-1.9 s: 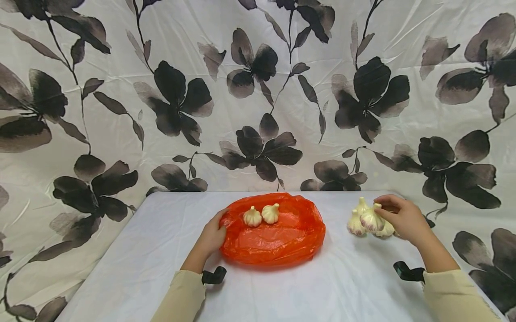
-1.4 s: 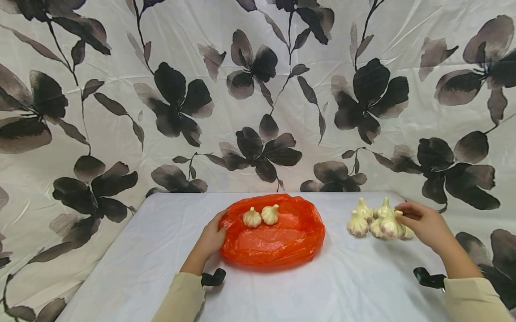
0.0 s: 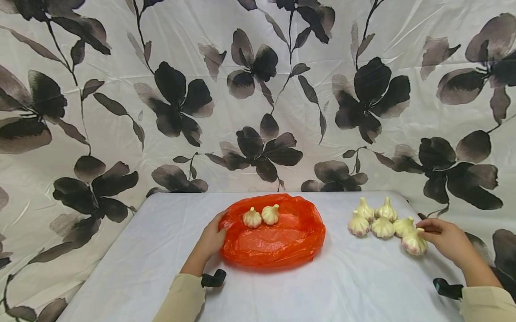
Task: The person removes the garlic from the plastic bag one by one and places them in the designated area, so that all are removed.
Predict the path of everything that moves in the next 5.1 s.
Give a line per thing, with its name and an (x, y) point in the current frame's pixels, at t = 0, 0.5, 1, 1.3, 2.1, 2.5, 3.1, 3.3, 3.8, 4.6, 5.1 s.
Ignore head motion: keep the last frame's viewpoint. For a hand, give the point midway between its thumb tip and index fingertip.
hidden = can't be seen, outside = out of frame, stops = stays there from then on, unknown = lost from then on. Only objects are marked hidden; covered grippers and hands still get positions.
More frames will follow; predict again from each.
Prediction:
right hand: (406, 227) (407, 227) (399, 220) (388, 215) (350, 208) (333, 205) (305, 201) (297, 200) (284, 200) (271, 203) (265, 207)

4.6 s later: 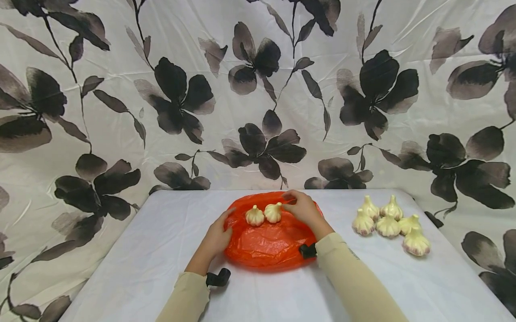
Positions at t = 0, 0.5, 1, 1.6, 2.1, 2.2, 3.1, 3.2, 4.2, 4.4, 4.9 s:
white garlic bulb: (272, 213) (272, 214) (274, 215) (282, 212) (291, 209) (294, 209) (329, 209) (335, 209) (380, 222) (387, 225) (394, 229)
right hand: (273, 200) (268, 205) (269, 204) (274, 200) (284, 195) (287, 195) (324, 195) (330, 195) (373, 207) (380, 209) (386, 216)

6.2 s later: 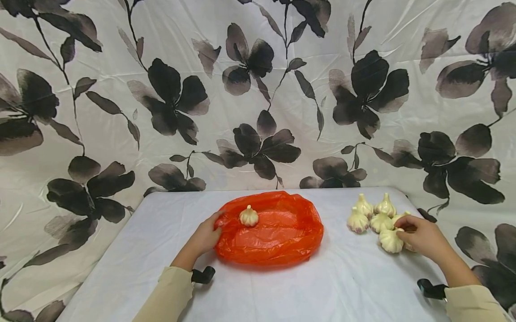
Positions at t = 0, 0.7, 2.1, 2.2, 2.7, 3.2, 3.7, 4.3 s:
right hand: (385, 229) (376, 219) (310, 206) (306, 206) (287, 202) (271, 198) (259, 198) (250, 201)

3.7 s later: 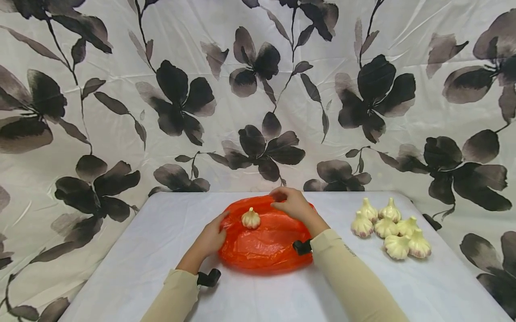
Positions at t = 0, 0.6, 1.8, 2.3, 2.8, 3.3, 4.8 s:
white garlic bulb: (251, 219) (251, 219) (250, 220) (252, 221) (257, 216) (268, 214) (335, 215)
right hand: (263, 200) (254, 203) (241, 213) (244, 211) (249, 205) (260, 202) (328, 204)

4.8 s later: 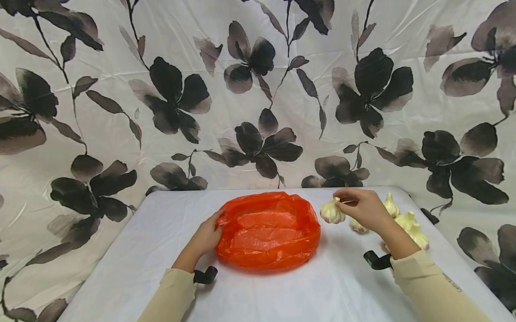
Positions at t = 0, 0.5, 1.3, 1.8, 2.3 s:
white garlic bulb: (332, 211) (352, 220) (368, 237) (369, 240) hidden
right hand: (325, 200) (345, 209) (361, 226) (364, 231) unknown

